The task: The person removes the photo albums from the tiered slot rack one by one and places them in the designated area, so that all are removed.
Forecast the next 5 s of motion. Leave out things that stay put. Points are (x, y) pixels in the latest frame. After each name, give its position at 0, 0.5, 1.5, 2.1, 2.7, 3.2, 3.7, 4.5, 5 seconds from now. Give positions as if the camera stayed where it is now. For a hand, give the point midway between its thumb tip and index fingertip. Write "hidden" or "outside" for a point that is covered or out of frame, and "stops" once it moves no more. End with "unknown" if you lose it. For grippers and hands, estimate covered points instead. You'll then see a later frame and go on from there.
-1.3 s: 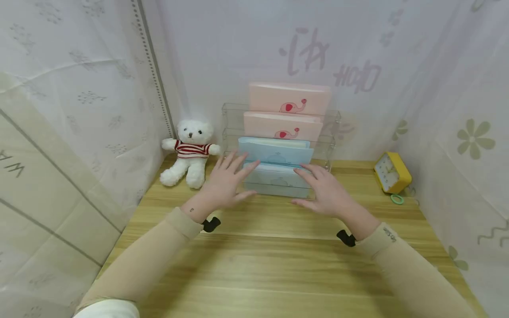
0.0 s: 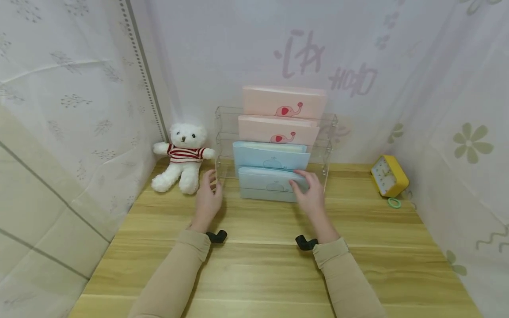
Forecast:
light blue whale photo album: (272, 185) (272, 184) (270, 186) (269, 201) (269, 216) (268, 234) (268, 249) (267, 254) (267, 254)
right hand: (287, 177) (287, 177) (290, 176) (285, 185) (282, 202) (279, 218) (275, 232) (275, 239) (274, 239)

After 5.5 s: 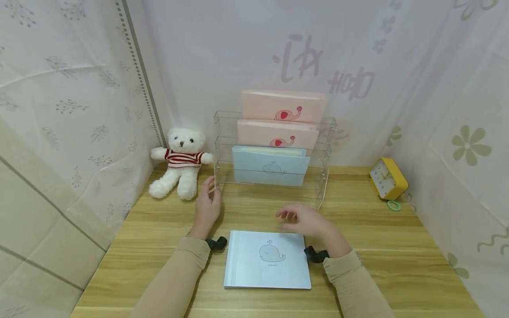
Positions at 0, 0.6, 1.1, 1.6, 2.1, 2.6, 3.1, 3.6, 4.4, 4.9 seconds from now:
light blue whale photo album: (267, 260) (267, 260) (267, 260) (267, 260) (267, 260) (267, 260) (267, 260) (267, 260) (267, 260) (267, 270)
light blue whale photo album: (270, 166) (270, 166) (270, 166) (270, 167) (269, 166) (270, 155) (269, 187) (269, 203) (271, 211) (270, 218)
right hand: (273, 223) (299, 162) (293, 155) (285, 156) (285, 156) (293, 150) (294, 173) (289, 190) (287, 195) (285, 199)

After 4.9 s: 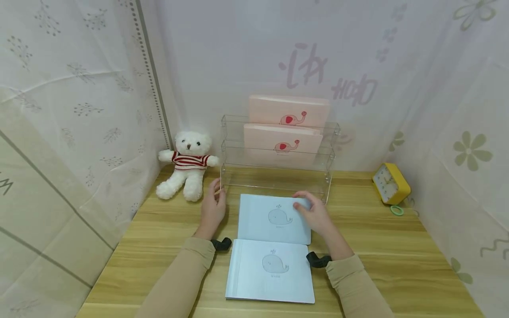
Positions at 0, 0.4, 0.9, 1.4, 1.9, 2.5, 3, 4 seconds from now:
light blue whale photo album: (270, 270) (271, 282) stops
light blue whale photo album: (274, 219) (273, 227) (274, 230) stops
right hand: (289, 201) (285, 207) (285, 211) (285, 213) (284, 214) (287, 215) (298, 204) (308, 136)

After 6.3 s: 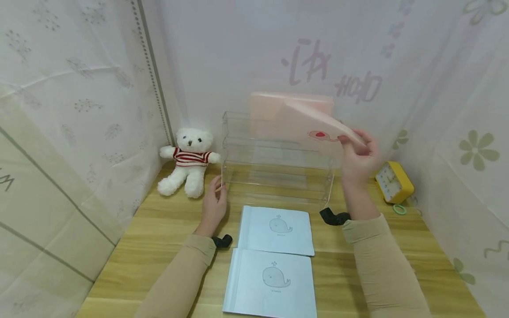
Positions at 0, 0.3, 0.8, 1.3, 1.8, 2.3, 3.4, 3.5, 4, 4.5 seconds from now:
pink elephant photo album: (317, 133) (330, 153) (354, 166) (387, 166) (383, 170) (357, 180) (344, 188) (343, 188) (341, 190) (340, 190)
right hand: (343, 130) (364, 159) (387, 176) (423, 183) (411, 185) (378, 188) (364, 191) (363, 191) (360, 197) (352, 202)

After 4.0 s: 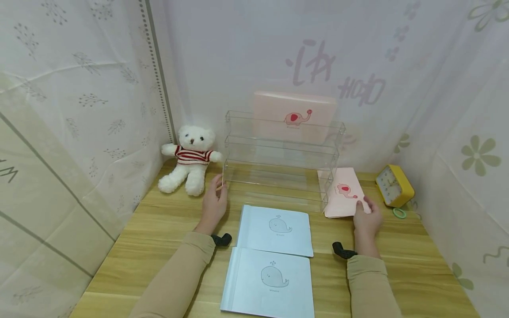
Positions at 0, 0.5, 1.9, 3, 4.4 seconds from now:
right hand: (360, 199) (352, 204) (344, 160) (312, 98) (334, 108)

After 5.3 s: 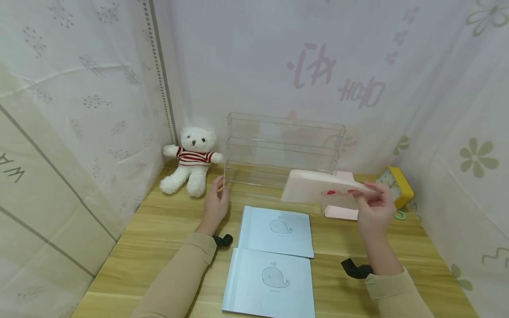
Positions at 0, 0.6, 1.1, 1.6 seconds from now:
pink elephant photo album: (328, 189) (353, 224) (361, 236) (362, 250)
right hand: (356, 187) (380, 220) (385, 224) (378, 227)

